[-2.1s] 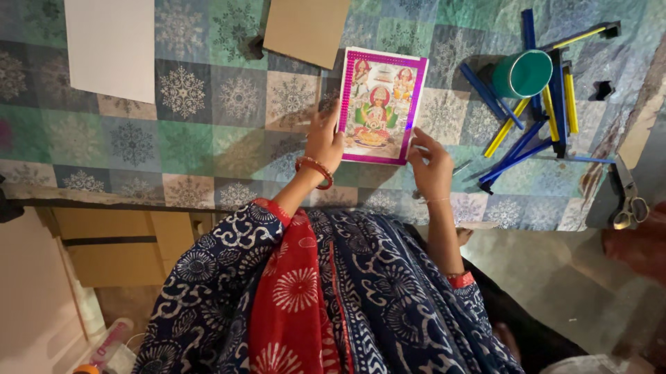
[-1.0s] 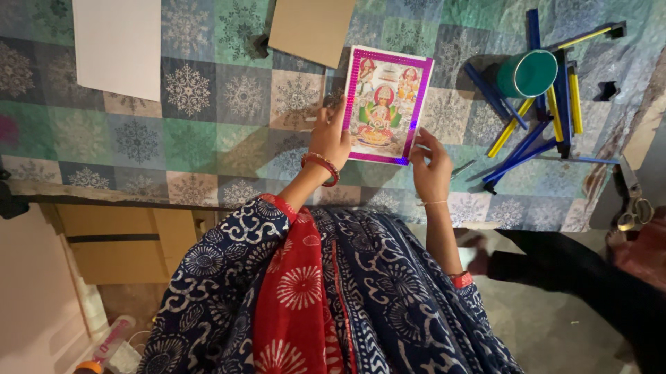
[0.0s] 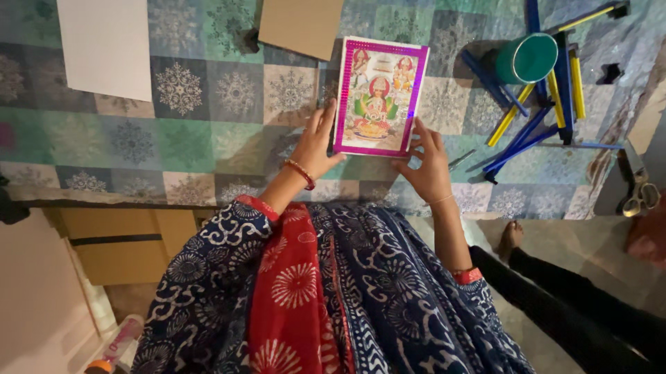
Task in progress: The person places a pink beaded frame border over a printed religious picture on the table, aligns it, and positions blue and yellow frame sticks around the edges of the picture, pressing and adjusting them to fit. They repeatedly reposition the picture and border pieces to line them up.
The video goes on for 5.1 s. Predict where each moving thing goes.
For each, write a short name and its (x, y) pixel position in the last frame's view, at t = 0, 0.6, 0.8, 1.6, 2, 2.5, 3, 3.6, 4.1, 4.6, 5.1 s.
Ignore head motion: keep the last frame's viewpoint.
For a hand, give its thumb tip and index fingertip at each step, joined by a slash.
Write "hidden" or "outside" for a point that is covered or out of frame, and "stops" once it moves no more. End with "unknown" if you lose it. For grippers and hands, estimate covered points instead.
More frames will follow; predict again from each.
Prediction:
pink beaded frame border: (380, 99) (382, 104) (382, 104) (383, 103) (384, 103) (382, 103) (383, 102) (387, 98) (381, 80) (339, 53) (290, 41)
printed religious picture: (380, 98) (382, 103) (382, 103) (384, 101) (383, 102) (383, 102) (383, 102) (383, 98) (385, 84) (380, 87) (383, 96)
left hand: (346, 157)/(332, 97) (346, 162)/(337, 109) (346, 162)/(338, 109) (349, 158)/(333, 121) (335, 154)/(330, 136) (340, 154)/(329, 136) (337, 154)/(333, 142) (342, 146)/(342, 129) (328, 122)/(329, 104) (287, 113)/(283, 86) (251, 107)/(244, 82)
right hand: (394, 165)/(416, 117) (397, 168)/(418, 123) (398, 167)/(418, 121) (398, 170)/(423, 130) (405, 168)/(415, 150) (411, 164)/(413, 151) (411, 167)/(414, 154) (433, 156)/(424, 148) (382, 146)/(411, 118) (346, 151)/(367, 113) (332, 157)/(334, 126)

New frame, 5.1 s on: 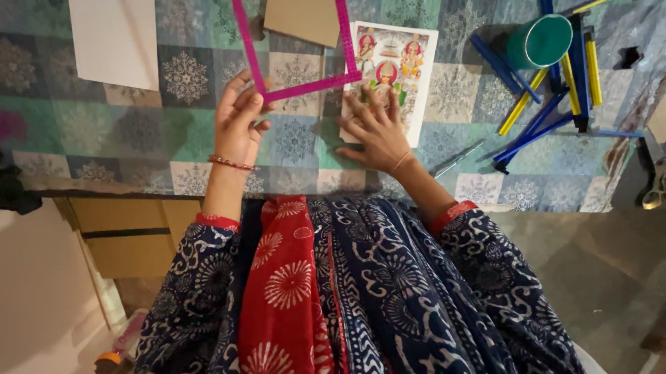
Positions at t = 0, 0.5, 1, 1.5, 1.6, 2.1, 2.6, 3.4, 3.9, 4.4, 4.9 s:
pink beaded frame border: (297, 31) (313, 42) (315, 47) (313, 61) (290, 77) (283, 88) (339, 83) (373, 88) (403, 95) (410, 92) (415, 87)
printed religious picture: (389, 85) (413, 88) (416, 91) (420, 91) (418, 93) (426, 96) (419, 97) stops
left hand: (258, 96)/(252, 72) (274, 109)/(267, 85) (276, 110)/(269, 87) (278, 126)/(270, 106) (260, 140)/(252, 120) (254, 149)/(247, 131) (300, 149)/(295, 128) (332, 154)/(325, 133) (348, 154)/(344, 133) (365, 147)/(362, 126) (372, 143)/(368, 123)
right hand: (338, 150)/(340, 118) (353, 135)/(365, 99) (360, 151)/(362, 118) (399, 88)/(419, 55) (401, 74)/(412, 39) (408, 57)/(396, 35) (473, 102)/(484, 83) (437, 138)/(459, 111) (457, 138)/(461, 116) (446, 118)/(455, 100) (450, 111)/(461, 91)

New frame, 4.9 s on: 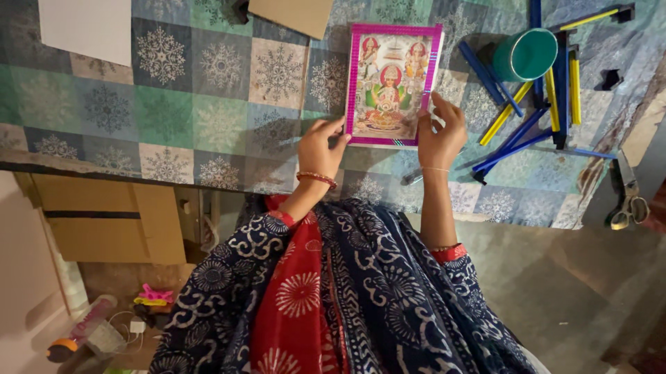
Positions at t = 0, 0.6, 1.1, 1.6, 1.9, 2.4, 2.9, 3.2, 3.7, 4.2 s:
pink beaded frame border: (392, 85) (395, 85) (392, 87) (391, 86) (389, 87) (385, 87) (383, 89) (382, 90) (371, 92) (368, 96)
printed religious picture: (392, 86) (396, 86) (392, 87) (389, 86) (387, 87) (380, 88) (376, 92) (377, 92) (365, 95) (363, 101)
left hand: (348, 136)/(345, 116) (350, 136)/(347, 117) (349, 137)/(346, 114) (348, 138)/(344, 110) (347, 138)/(343, 102) (341, 137)/(339, 103) (348, 112)/(341, 100) (341, 110)/(336, 99) (329, 110)/(319, 78) (328, 117)/(321, 81)
right hand: (424, 112)/(436, 94) (426, 111)/(438, 94) (426, 111)/(436, 96) (425, 110)/(433, 98) (423, 112)/(432, 100) (419, 113)/(428, 100) (417, 114)/(425, 103) (417, 110)/(427, 96) (399, 111)/(421, 86) (396, 113)/(415, 88)

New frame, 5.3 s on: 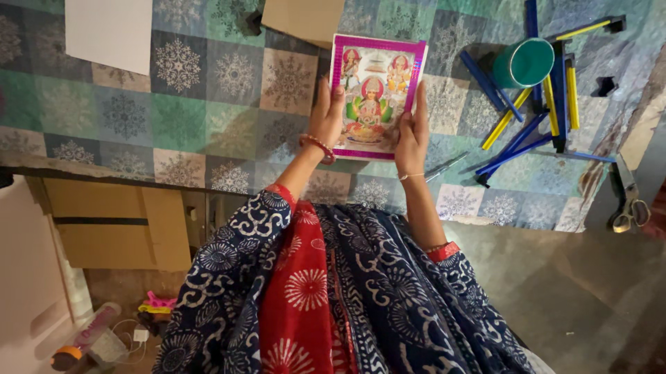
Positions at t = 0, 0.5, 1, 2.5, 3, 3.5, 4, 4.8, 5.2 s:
pink beaded frame border: (376, 98) (364, 101) (361, 97) (381, 94) (377, 98) (371, 88) (378, 86) (384, 83) (392, 76)
printed religious picture: (376, 98) (364, 101) (361, 97) (381, 94) (377, 98) (371, 88) (378, 86) (384, 83) (392, 76)
blue frame stick with black corner: (503, 98) (503, 98) (504, 74) outside (441, 94) (460, 94) stops
left hand: (339, 87)/(327, 72) (339, 94)/(325, 70) (337, 90)/(324, 61) (353, 82)/(345, 48) (344, 87)/(335, 56) (345, 53)/(351, 22) (361, 42)/(371, 22) (344, 125)/(341, 105) (359, 113)/(361, 96)
right hand: (404, 115)/(424, 86) (404, 112)/(412, 83) (493, 88)/(497, 68) (457, 11)/(449, 16) (402, 135)/(432, 101) (376, 159)/(408, 134) (374, 147)/(411, 125) (405, 147)/(412, 138) (414, 134)/(421, 127)

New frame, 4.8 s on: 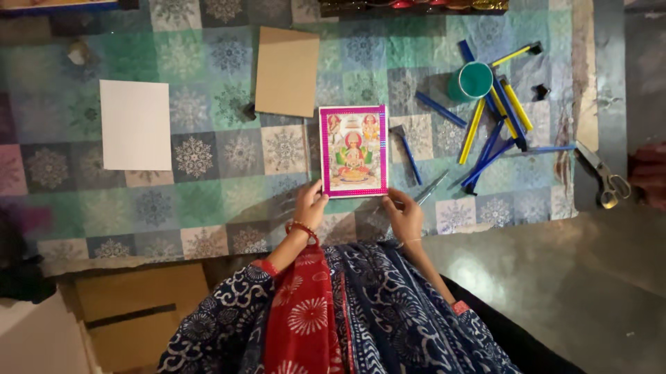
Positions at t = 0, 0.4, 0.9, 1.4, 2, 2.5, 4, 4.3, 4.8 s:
pink beaded frame border: (354, 151) (359, 143) (357, 129) (353, 129) (355, 130) (354, 132) (355, 137) stops
printed religious picture: (354, 151) (359, 143) (357, 129) (353, 129) (355, 130) (354, 132) (355, 137) stops
blue frame stick with black corner: (409, 155) (409, 155) (409, 155) (409, 155) (409, 155) (409, 155) (406, 107) (400, 106) (366, 75)
left hand: (329, 192)/(322, 175) (339, 179)/(338, 165) (336, 158)/(321, 144) (326, 164)/(317, 142) (331, 161)/(323, 137) (336, 177)/(322, 143) (345, 90)/(332, 86) (343, 94)/(331, 82) (360, 141)/(343, 103)
right hand: (386, 199)/(390, 190) (391, 186)/(395, 178) (391, 164)/(391, 158) (379, 171)/(386, 158) (383, 170)/(388, 158) (380, 177)/(387, 162) (396, 92)/(403, 86) (391, 93)/(399, 87) (371, 74)/(367, 65)

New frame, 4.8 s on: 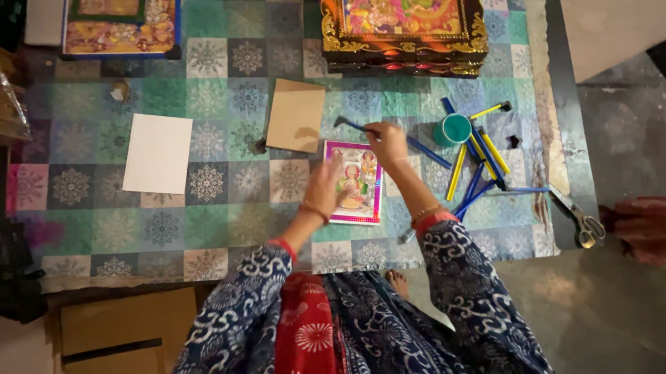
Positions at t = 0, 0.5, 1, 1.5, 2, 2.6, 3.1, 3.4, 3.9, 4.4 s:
blue frame stick with black corner: (362, 129) (351, 139) (357, 146) (355, 145) (351, 141) stops
yellow frame stick: (456, 172) (456, 172) (456, 172) (456, 172) (456, 172) (454, 176) (470, 189) (393, 178) (387, 179) (384, 180)
left hand: (356, 186)/(342, 153) (344, 228)/(353, 202) (346, 226)/(354, 203) (329, 138)/(321, 115) (327, 142)/(327, 137) (319, 137)/(318, 135) (306, 155)/(300, 143) (338, 223)/(334, 192) (334, 226)/(339, 197) (331, 221)/(340, 200)
right hand: (366, 129)/(363, 122) (355, 138)/(350, 133) (386, 142)/(374, 137) (377, 180)/(386, 164) (375, 187)/(387, 169) (445, 182)/(456, 179) (464, 212)/(459, 204) (394, 195)/(393, 189) (388, 189)/(393, 182) (383, 192)/(389, 181)

